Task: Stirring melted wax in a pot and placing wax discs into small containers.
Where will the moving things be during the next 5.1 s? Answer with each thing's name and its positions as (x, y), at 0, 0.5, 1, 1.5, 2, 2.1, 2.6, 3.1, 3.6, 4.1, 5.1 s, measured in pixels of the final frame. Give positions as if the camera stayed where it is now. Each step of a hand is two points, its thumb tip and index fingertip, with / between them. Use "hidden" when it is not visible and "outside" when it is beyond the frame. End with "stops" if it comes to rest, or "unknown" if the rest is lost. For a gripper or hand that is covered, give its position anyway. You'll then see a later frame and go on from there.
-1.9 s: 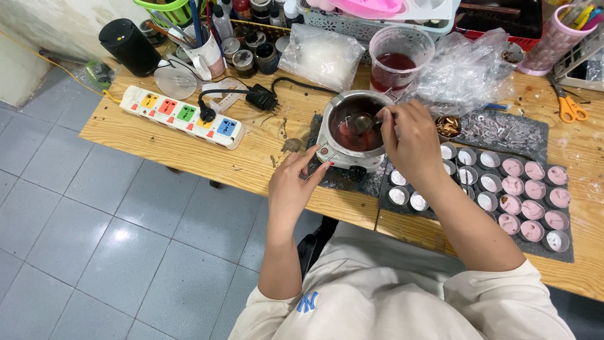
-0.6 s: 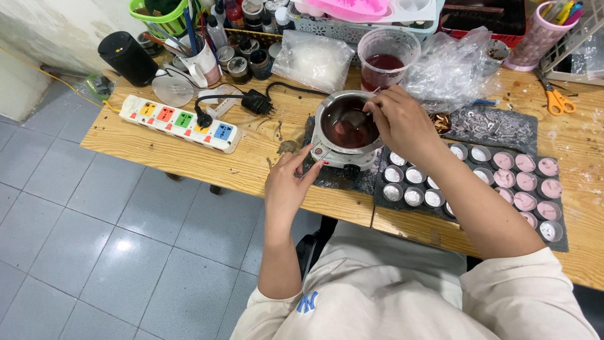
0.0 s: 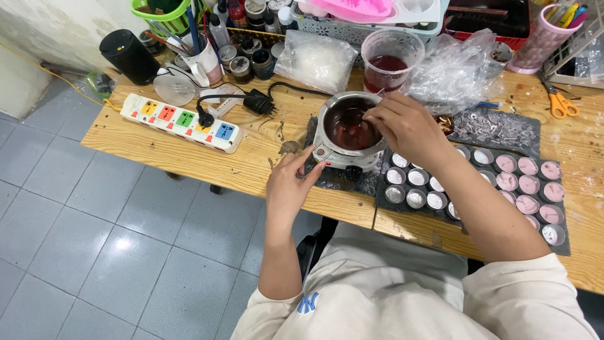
metal spoon: (359, 119) (366, 112) (366, 118) (369, 119) (368, 137) (365, 139) (375, 143) stops
metal tweezers: hidden hidden (460, 198) (460, 198) (460, 198) (460, 198) (460, 198) (465, 175) (377, 113) (364, 117) (582, 132)
right hand: (373, 123)/(370, 117) (383, 111)/(382, 111) (387, 124)/(380, 118) (389, 123)/(384, 117) (386, 127)/(388, 126) (381, 136)/(383, 135) (458, 122)/(461, 117) (460, 185)/(474, 187) (391, 114)/(395, 103) (372, 115)/(383, 113) (564, 127)/(566, 129)

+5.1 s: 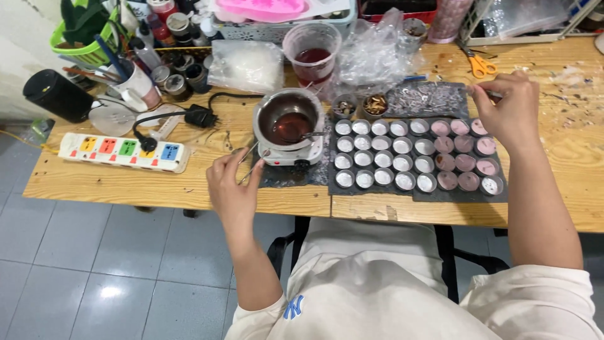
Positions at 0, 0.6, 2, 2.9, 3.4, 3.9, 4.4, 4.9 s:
metal spoon: (308, 135) (308, 135) (308, 135) (308, 135) (308, 135) (316, 127) (311, 96) (298, 116)
metal tweezers: (486, 93) (485, 96) (355, 94) (390, 147) (379, 152) (366, 158) stops
small metal tealight cup: (440, 127) (440, 127) (313, 103) (289, 124) stops
pink wax disc: (440, 127) (440, 127) (313, 102) (289, 124) stops
right hand: (473, 91)/(476, 92) (478, 94)/(488, 95) (355, 94)/(355, 85) (392, 155)/(399, 151) (326, 152)/(323, 122) (334, 93)/(330, 102) (344, 74)/(339, 83) (313, 117)/(309, 115)

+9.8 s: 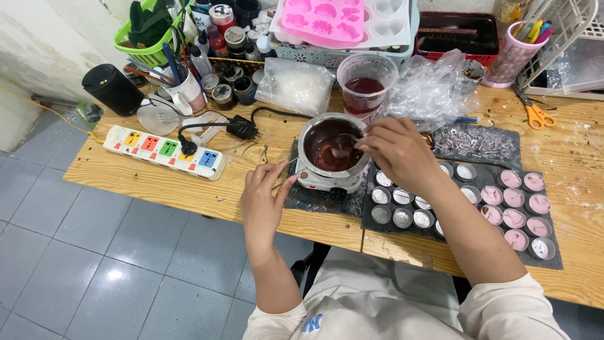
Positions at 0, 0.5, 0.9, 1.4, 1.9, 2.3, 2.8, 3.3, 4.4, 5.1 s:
metal spoon: (347, 142) (350, 131) (352, 149) (357, 137) (356, 135) (357, 142) (355, 151) (354, 129) (359, 161) (359, 161)
metal tweezers: (410, 197) (410, 197) (410, 197) (410, 197) (410, 197) (410, 197) (410, 197) hidden (423, 191) (404, 103)
small metal tealight cup: (340, 151) (340, 151) (340, 151) (340, 151) (325, 147) (328, 150) stops
pink wax disc: (340, 151) (340, 151) (340, 151) (340, 151) (325, 147) (328, 150) stops
right hand: (364, 151)/(359, 145) (369, 144)/(362, 137) (372, 130)/(365, 135) (373, 131)/(370, 134) (382, 120)/(375, 123) (377, 131)/(375, 133) (385, 117)/(376, 127) (378, 126)/(376, 127) (433, 202)/(439, 191) (422, 100)/(395, 110)

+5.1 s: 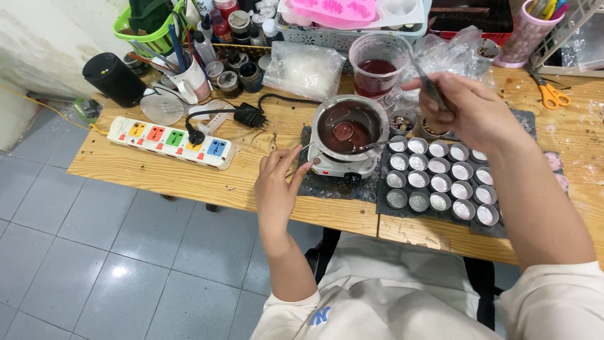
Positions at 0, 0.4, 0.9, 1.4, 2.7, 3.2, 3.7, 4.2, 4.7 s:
metal tweezers: (425, 80) (364, 114) (354, 123) (356, 122) (365, 127) (360, 117) (390, 122) (398, 130) (397, 127)
small metal tealight cup: (343, 131) (343, 131) (342, 130) (343, 130) (352, 127) (353, 128) (371, 129) (377, 134) (377, 130)
right hand: (440, 79)/(411, 91) (381, 119)/(379, 106) (366, 125)/(368, 117) (367, 127)/(369, 117) (373, 130)/(375, 120) (376, 118)/(378, 114) (407, 131)/(410, 125) (409, 136)/(412, 131) (410, 134)/(418, 131)

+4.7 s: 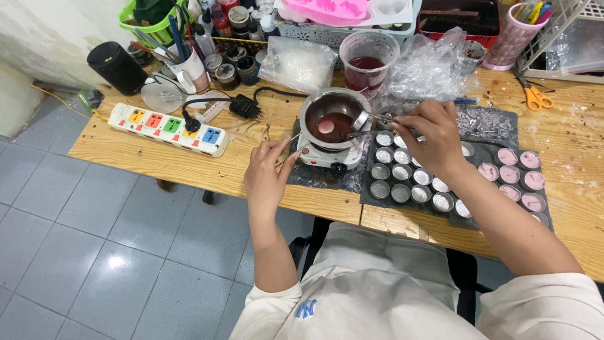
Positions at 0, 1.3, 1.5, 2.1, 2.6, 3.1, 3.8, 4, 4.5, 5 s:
metal spoon: (359, 134) (359, 134) (359, 134) (359, 134) (359, 134) (341, 121) (352, 106) (350, 110) (335, 117) (344, 123)
metal tweezers: (381, 118) (507, 137) (498, 138) (428, 154) hidden hidden hidden hidden hidden hidden
small metal tealight cup: (362, 121) (493, 148) (486, 150) stops
left hand: (298, 156)/(289, 138) (293, 157)/(286, 139) (291, 157)/(285, 139) (290, 158)/(285, 138) (303, 161)/(290, 145) stops
right hand: (395, 126)/(401, 123) (525, 138)/(520, 141) (517, 142)/(513, 145) (434, 168)/(436, 152) (367, 139)/(372, 112) (363, 121)/(359, 117) (367, 111)/(369, 108) (365, 109)/(368, 105) (349, 123)/(347, 117) (366, 124)/(361, 119)

